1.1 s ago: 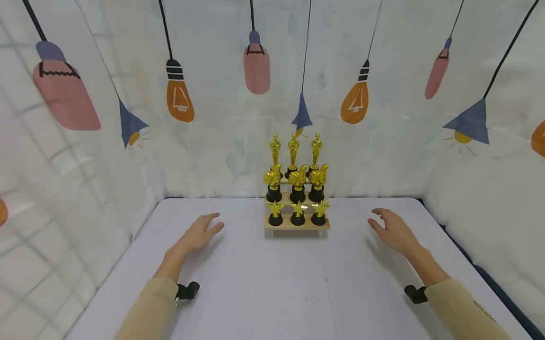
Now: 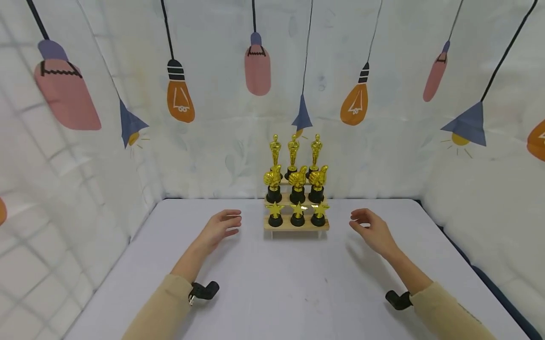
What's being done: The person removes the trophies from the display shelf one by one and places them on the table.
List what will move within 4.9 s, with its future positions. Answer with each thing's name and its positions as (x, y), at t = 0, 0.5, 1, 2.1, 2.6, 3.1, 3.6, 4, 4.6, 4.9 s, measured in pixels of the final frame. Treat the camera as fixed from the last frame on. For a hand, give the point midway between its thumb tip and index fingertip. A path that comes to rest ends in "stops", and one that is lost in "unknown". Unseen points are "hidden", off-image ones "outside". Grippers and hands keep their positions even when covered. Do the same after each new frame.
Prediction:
left hand: (230, 217) (242, 220) (247, 221) (258, 221) stops
right hand: (345, 220) (335, 223) (326, 224) (317, 219) (315, 219) (312, 220) (316, 221) (318, 222) (315, 227) (308, 232)

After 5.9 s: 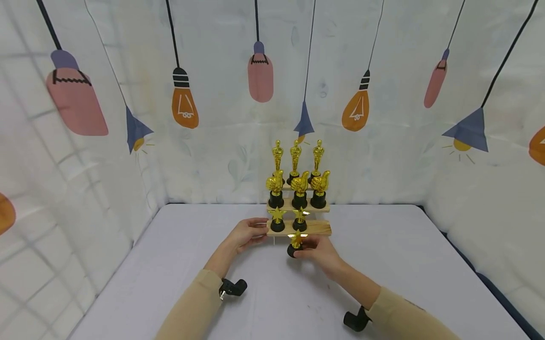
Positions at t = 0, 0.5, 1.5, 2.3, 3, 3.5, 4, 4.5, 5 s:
gold star trophy: (295, 246) (289, 246) (279, 249) stops
right hand: (287, 251) (280, 252) (271, 255) (268, 258) (272, 258) (279, 252) (288, 240) (297, 228) (295, 224)

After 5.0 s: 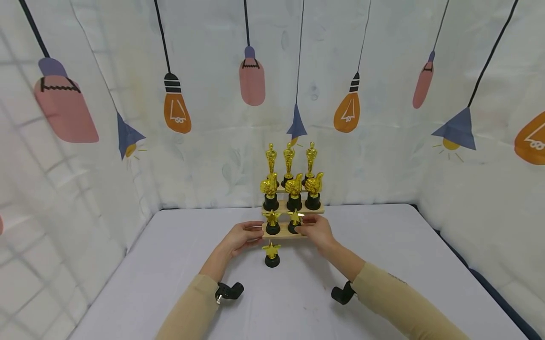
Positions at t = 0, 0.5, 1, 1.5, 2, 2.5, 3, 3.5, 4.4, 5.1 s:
gold star trophy: (295, 222) (295, 222) (295, 224) (294, 224) (294, 224) (293, 226) (293, 231) (293, 239) (293, 251) (293, 254)
right hand: (290, 226) (288, 225) (287, 228) (286, 229) (286, 231) (285, 233) (285, 237) (285, 246) (285, 258) (286, 261)

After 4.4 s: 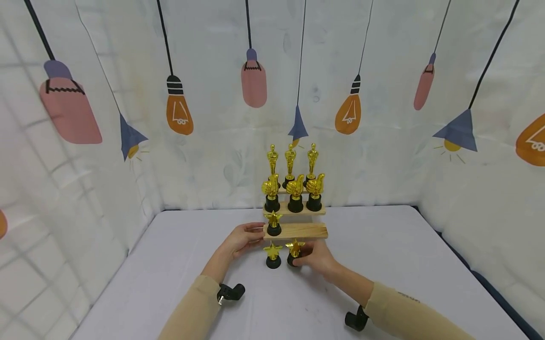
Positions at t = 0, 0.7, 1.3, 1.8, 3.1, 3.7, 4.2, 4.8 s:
right hand: (287, 259) (287, 262) (286, 259) (287, 259) (296, 249) (293, 235) (283, 229) (275, 226)

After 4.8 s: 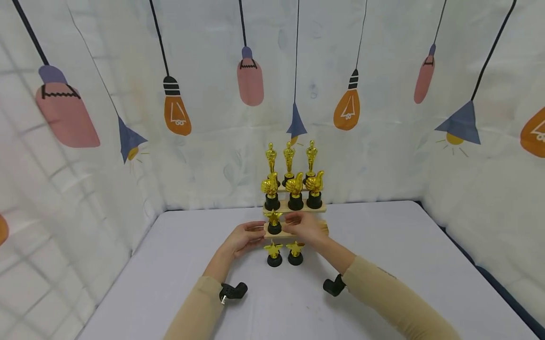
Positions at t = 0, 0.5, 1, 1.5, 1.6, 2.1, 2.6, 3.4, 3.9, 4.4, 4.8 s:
gold star trophy: (274, 223) (274, 223) (274, 222) (277, 224) (278, 224) (278, 224) (280, 224) (288, 225) (297, 225) (304, 225) (310, 232)
right hand: (275, 225) (270, 225) (267, 225) (271, 227) (271, 227) (270, 228) (273, 228) (282, 229) (290, 230) (298, 232) (304, 237)

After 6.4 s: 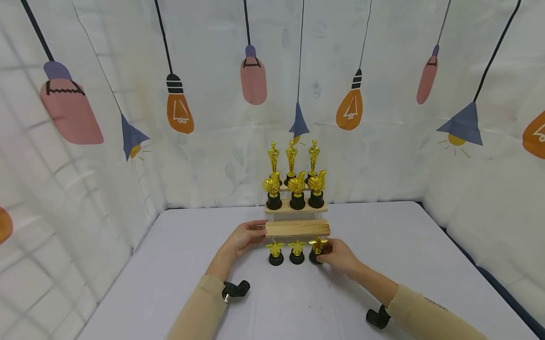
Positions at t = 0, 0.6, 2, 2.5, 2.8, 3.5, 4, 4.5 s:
right hand: (311, 257) (312, 257) (325, 238) (326, 223) (324, 214) (321, 200) (318, 196) (315, 194)

